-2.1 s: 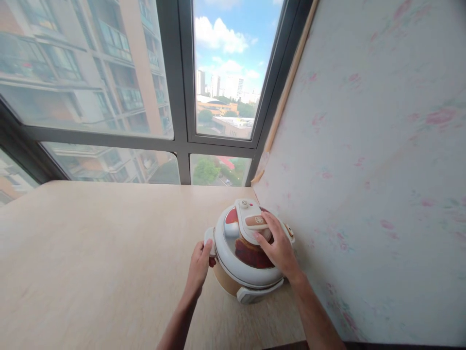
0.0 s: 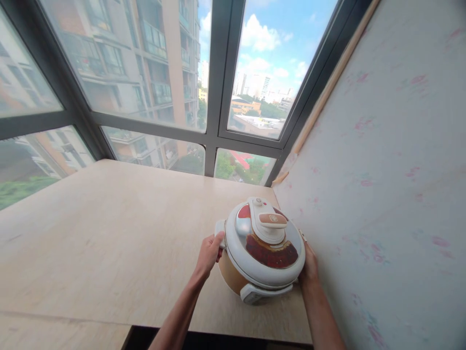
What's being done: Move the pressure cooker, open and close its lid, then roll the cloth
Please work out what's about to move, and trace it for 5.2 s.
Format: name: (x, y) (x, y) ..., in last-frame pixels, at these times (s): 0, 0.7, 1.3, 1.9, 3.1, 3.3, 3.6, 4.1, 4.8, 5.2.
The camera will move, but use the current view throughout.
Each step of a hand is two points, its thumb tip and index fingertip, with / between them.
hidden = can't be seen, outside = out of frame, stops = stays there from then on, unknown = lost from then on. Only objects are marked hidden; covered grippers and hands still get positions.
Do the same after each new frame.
gold and white pressure cooker body: (256, 275) (198, 273) stops
white and red pressure cooker lid: (265, 240) (197, 237) (195, 236) (196, 235) (190, 235) stops
left hand: (224, 230)/(219, 247) (144, 232)/(141, 248) (139, 232)/(137, 249) stops
right hand: (298, 235)/(292, 230) (234, 229)/(234, 229) (232, 232)/(230, 228) (235, 230)/(241, 224) (181, 217)/(188, 212) (181, 216)/(189, 212) (180, 218)/(188, 212) (184, 218)/(182, 216) (184, 216)/(182, 216) (182, 211)/(191, 218)

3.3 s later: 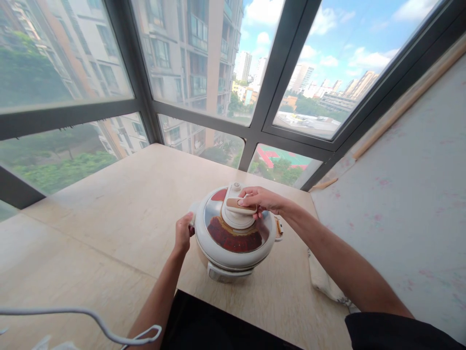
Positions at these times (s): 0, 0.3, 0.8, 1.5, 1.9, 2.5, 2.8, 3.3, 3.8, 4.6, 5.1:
gold and white pressure cooker body: (232, 262) (232, 263) (233, 262) (233, 263) (233, 262) (233, 263) (233, 263) (233, 265) (232, 265) (228, 258) (231, 246)
white and red pressure cooker lid: (234, 224) (235, 224) (235, 223) (235, 223) (235, 223) (235, 223) (235, 223) (235, 223) (234, 222) (241, 216) (261, 205)
right hand: (237, 205)/(240, 203) (237, 207)/(239, 203) (240, 209)/(233, 206) (239, 207)/(233, 205) (239, 202)/(243, 209) (225, 210)/(233, 203) (227, 211)/(235, 204) (225, 204)/(236, 197) (225, 202)/(236, 196) (246, 196)/(247, 190) (269, 187)/(270, 177)

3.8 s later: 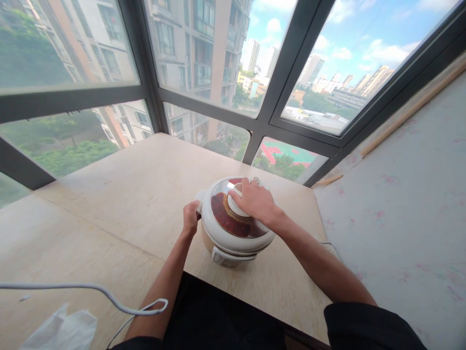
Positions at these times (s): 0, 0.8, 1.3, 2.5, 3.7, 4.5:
gold and white pressure cooker body: (235, 250) (232, 244) (234, 233) (235, 249) stops
white and red pressure cooker lid: (240, 210) (248, 204) (267, 194) (242, 210) (238, 212) (239, 212)
right hand: (231, 191)/(242, 186) (253, 185)/(254, 179) (278, 176)/(278, 167) (240, 195)/(240, 189) (234, 196)/(240, 187) (235, 198)/(239, 190)

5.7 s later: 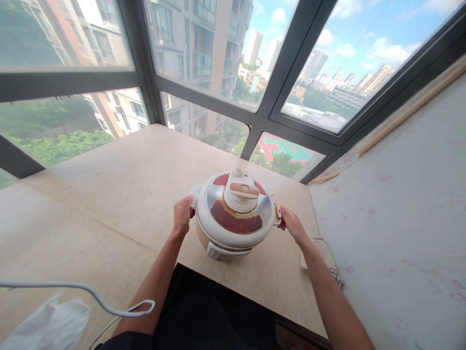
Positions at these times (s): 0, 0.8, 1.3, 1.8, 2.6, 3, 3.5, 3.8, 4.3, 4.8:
gold and white pressure cooker body: (232, 242) (176, 206) (154, 194) stops
white and red pressure cooker lid: (237, 204) (171, 174) (145, 163) stops
cream patterned cloth: (323, 262) (323, 262) (323, 262) (321, 259) (252, 231) (216, 203) (206, 194) (207, 187) stops
right hand: (280, 203)/(278, 214) (217, 183)/(215, 196) (190, 180)/(192, 190) (303, 239)/(306, 238) (255, 234)/(252, 228) (227, 237)/(221, 226) (253, 255)/(247, 254) (254, 255)/(248, 254) (288, 245)/(283, 245) (280, 243)/(275, 242)

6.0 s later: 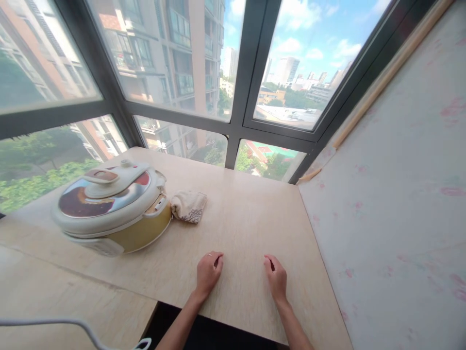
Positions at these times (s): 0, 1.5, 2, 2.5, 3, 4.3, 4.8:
cream patterned cloth: (188, 207) (188, 207) (188, 207) (190, 206) (192, 209) (203, 240) (216, 264)
left hand: (220, 257)/(224, 257) (218, 266)/(223, 265) (203, 236)/(208, 232) (201, 218)/(193, 205) (194, 214)/(190, 209) (189, 253)/(195, 241) (194, 265)/(203, 254)
right hand: (267, 259)/(264, 257) (265, 261)/(264, 258) (265, 261)/(264, 258) (265, 260)/(264, 258) (266, 261)/(263, 259) (239, 249)/(230, 252) (225, 257)/(225, 246)

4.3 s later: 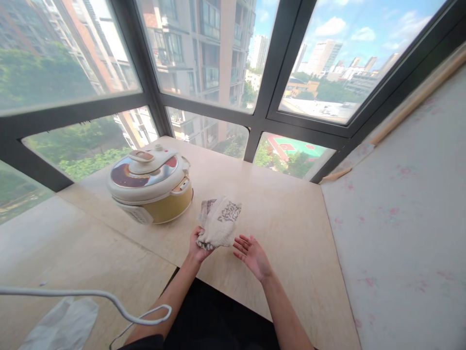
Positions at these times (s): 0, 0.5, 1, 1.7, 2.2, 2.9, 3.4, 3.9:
cream patterned cloth: (218, 223) (227, 245) (234, 253) (245, 255) (254, 249) (230, 247) (278, 258) (341, 287)
left hand: (205, 231)/(211, 222) (209, 242)/(216, 235) (223, 249)/(219, 242) (239, 264)/(244, 244) unknown
right hand: (250, 235)/(241, 237) (237, 239)/(237, 230) (247, 245)/(248, 240) (250, 249)/(251, 246) (250, 244)/(254, 240) (246, 247)/(251, 232) (270, 258)/(273, 244) (334, 274)/(337, 268)

